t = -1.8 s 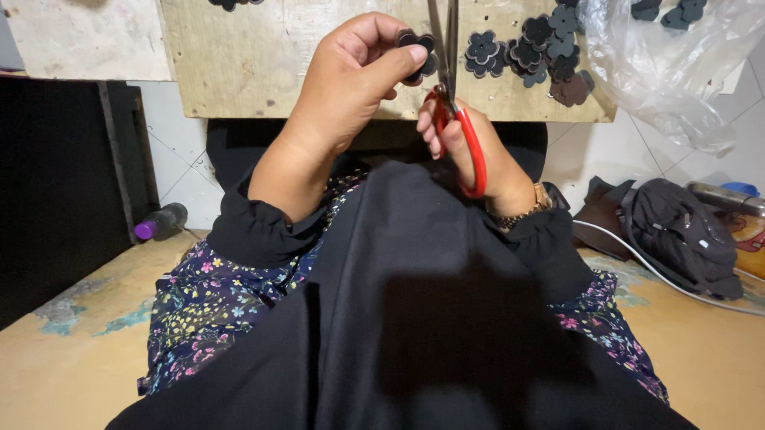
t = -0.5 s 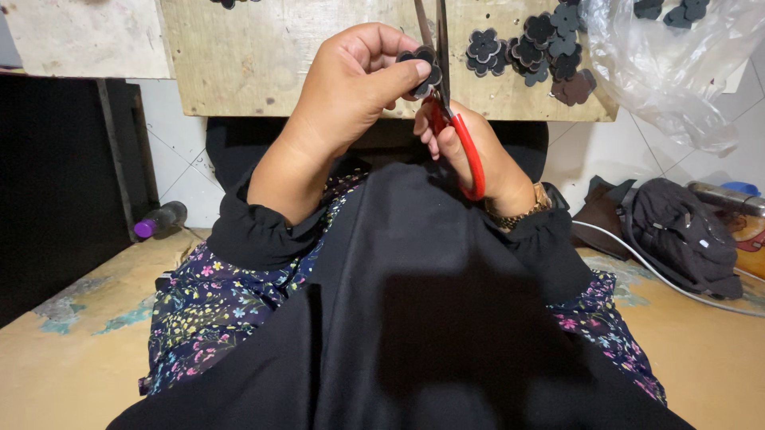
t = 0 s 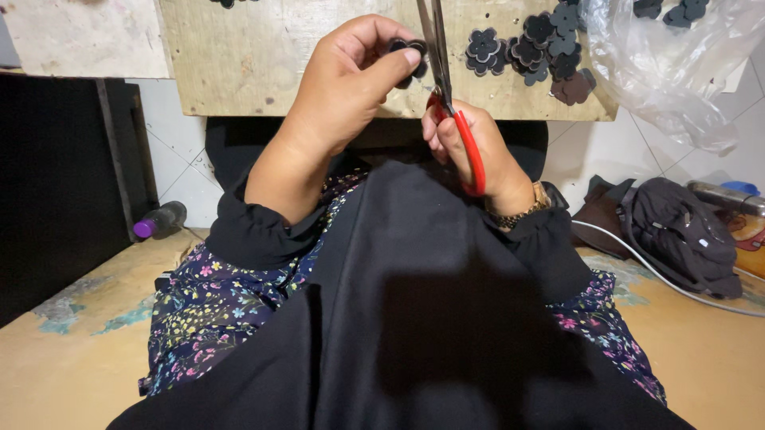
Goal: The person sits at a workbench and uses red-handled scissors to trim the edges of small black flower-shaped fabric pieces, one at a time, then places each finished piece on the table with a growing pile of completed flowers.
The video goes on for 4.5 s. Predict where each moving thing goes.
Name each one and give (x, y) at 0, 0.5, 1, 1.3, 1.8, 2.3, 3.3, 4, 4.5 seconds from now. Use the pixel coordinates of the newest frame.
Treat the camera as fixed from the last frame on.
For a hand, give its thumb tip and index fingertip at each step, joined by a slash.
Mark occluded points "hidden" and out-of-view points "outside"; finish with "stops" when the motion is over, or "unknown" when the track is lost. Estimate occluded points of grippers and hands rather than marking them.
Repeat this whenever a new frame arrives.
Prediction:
black fabric flower: (408, 61) (410, 65) (405, 65) (413, 51) (408, 50) (406, 44) (418, 37) (415, 38) (414, 43)
left hand: (415, 56)/(416, 46) (415, 61)/(413, 51) (413, 64)/(410, 54) (407, 47)/(410, 35) (406, 49)/(402, 26) (403, 48)/(397, 15) (415, 41)/(384, 2) stops
right hand: (446, 126)/(428, 135) (447, 137)/(418, 130) (437, 126)/(427, 141) (451, 124)/(428, 130) (448, 125)/(422, 127) (443, 142)/(413, 131) (444, 131)/(411, 120) (446, 136)/(418, 133) (451, 136)/(424, 145)

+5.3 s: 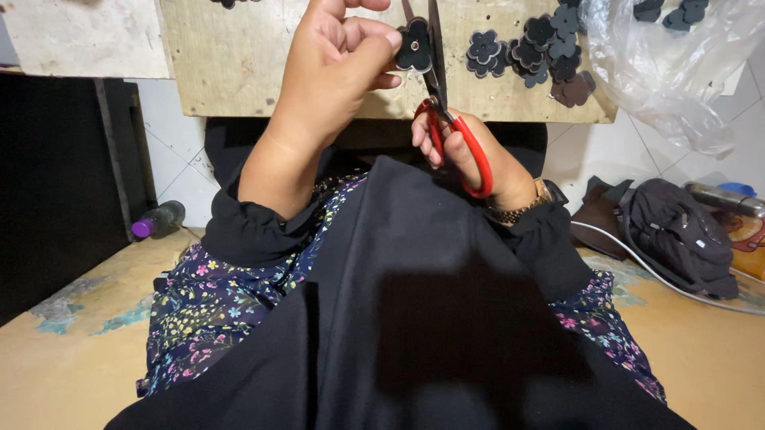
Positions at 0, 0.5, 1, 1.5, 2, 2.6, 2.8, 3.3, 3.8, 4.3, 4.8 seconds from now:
black fabric flower: (415, 45) (422, 65) (425, 76) (420, 72) (416, 67) (412, 62) (412, 62) (419, 69) (417, 70) (418, 68) (410, 61)
left hand: (394, 39)/(380, 4) (417, 68)/(404, 44) (425, 78)/(414, 62) (422, 73)/(414, 57) (416, 67)/(409, 47) (409, 61)/(403, 43) (411, 60)/(405, 39) (417, 66)/(417, 49) (417, 68)/(414, 50) (418, 67)/(416, 50) (408, 59)/(405, 39)
right hand: (456, 141)/(416, 142) (461, 145)/(413, 131) (455, 144)/(415, 137) (447, 136)/(420, 137) (444, 132)/(423, 137) (443, 131)/(425, 140) (444, 132)/(425, 141) (452, 138)/(417, 131) (452, 141)/(415, 129) (447, 134)/(422, 137) (443, 132)/(425, 143)

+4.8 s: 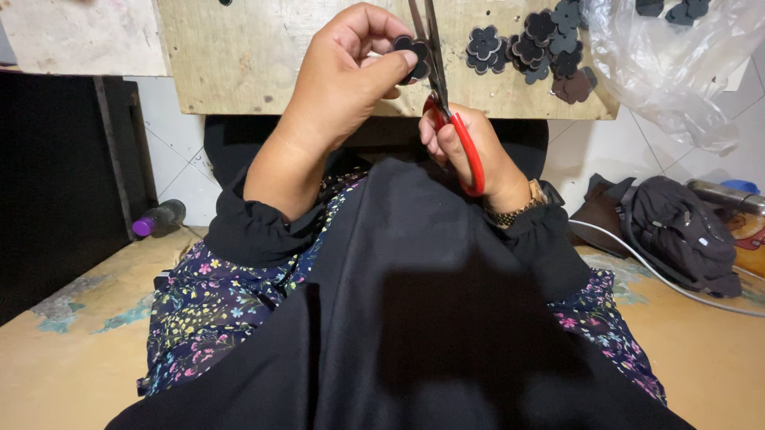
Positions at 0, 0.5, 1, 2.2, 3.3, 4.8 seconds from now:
black fabric flower: (411, 59) (401, 50) (397, 39) (398, 39) (400, 60) (405, 56)
left hand: (409, 56)/(406, 36) (403, 50)/(399, 27) (399, 39)/(395, 18) (398, 43)/outside (400, 67)/outside (402, 59)/outside
right hand: (444, 130)/(426, 142) (443, 127)/(429, 143) (438, 123)/(430, 145) (436, 135)/(426, 146) (438, 144)/(415, 144) (444, 141)/(422, 147)

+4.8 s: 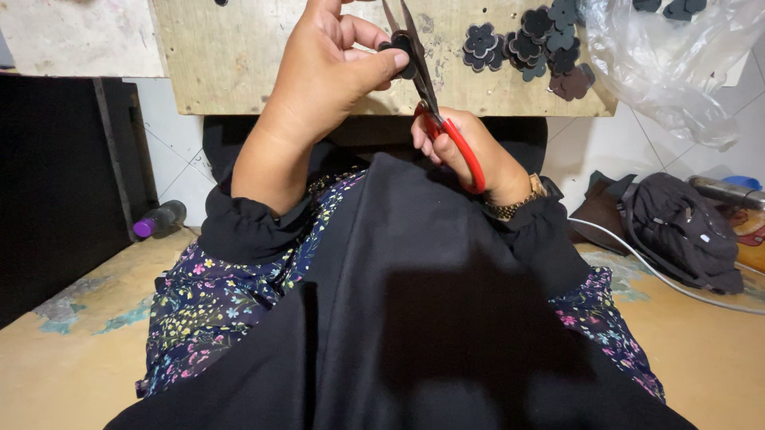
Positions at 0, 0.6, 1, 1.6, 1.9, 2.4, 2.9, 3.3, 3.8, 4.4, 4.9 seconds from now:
red-handled scissors: (434, 109) (441, 106) (440, 103) (437, 102) (439, 101) (456, 87) (461, 83) (458, 87) (443, 104) stops
black fabric flower: (400, 55) (422, 78) (418, 73) (410, 69) (406, 65) (409, 53) (413, 52) (412, 66) (420, 78) (409, 62) (405, 49)
left hand: (398, 58)/outside (422, 76)/(411, 65) (422, 73)/(407, 62) (414, 61)/(407, 52) (409, 61)/(402, 50) (405, 67)/(407, 15) (366, 36)/(401, 10) (413, 55)/(411, 44) (415, 66)/(405, 31) (411, 61)/(406, 38) (401, 53)/(399, 21)
right hand: (440, 140)/(419, 145) (452, 140)/(412, 128) (443, 137)/(419, 134) (439, 133)/(422, 138) (439, 129)/(427, 141) (457, 100)/(432, 119) (467, 95)/(435, 115) (468, 102)/(432, 119) (451, 134)/(408, 124) (445, 132)/(414, 113) (442, 138)/(409, 122)

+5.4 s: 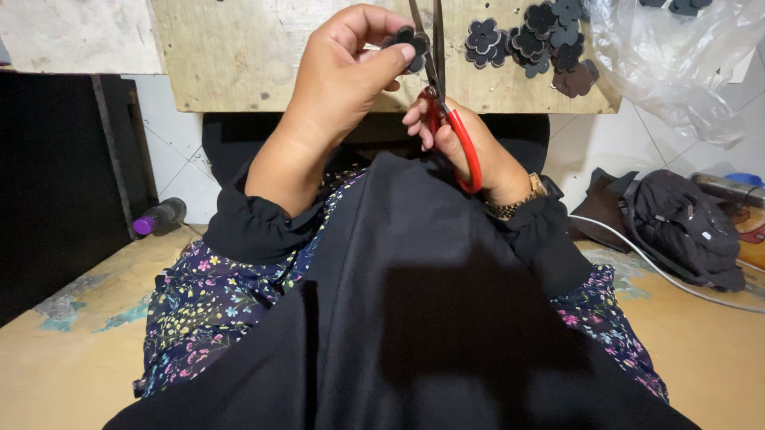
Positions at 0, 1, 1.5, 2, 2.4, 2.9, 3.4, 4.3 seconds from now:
black fabric flower: (406, 49) (424, 63) (423, 61) (417, 58) (409, 55) (401, 53) stops
left hand: (407, 52)/(405, 32) (418, 55)/(402, 52) (419, 54)/(400, 52) (415, 53)/(400, 44) (408, 50)/(399, 37) (402, 49)/(400, 31) (400, 53)/(380, 3) (401, 56)/(384, 4)
right hand: (446, 132)/(412, 113) (448, 124)/(412, 119) (445, 118)/(420, 126) (443, 118)/(423, 131) (440, 119)/(426, 136) (436, 115)/(426, 135) (440, 133)/(410, 134) (439, 127)/(414, 135)

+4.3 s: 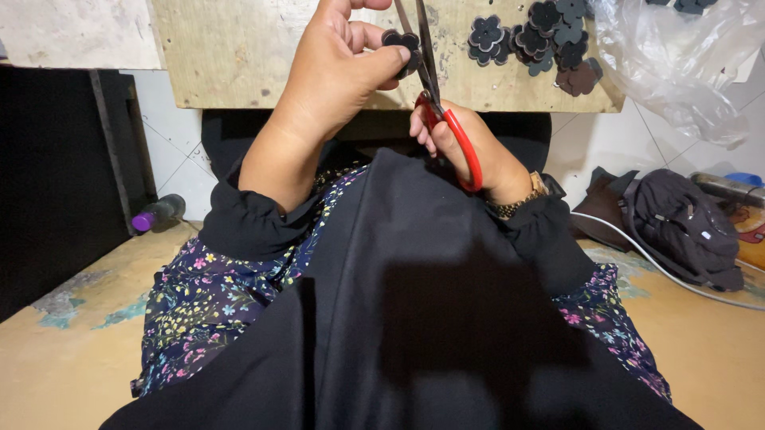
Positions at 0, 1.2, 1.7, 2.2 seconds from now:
red-handled scissors: (435, 102) (430, 104) (429, 105) (460, 79)
black fabric flower: (400, 53) (392, 47) (390, 48) (370, 23)
left hand: (402, 53)/outside (393, 54)/outside (390, 53)/outside (367, 15)/(371, 10)
right hand: (439, 124)/(414, 132) (432, 134)/(427, 149) (431, 138)/(426, 151) (469, 96)/(426, 107)

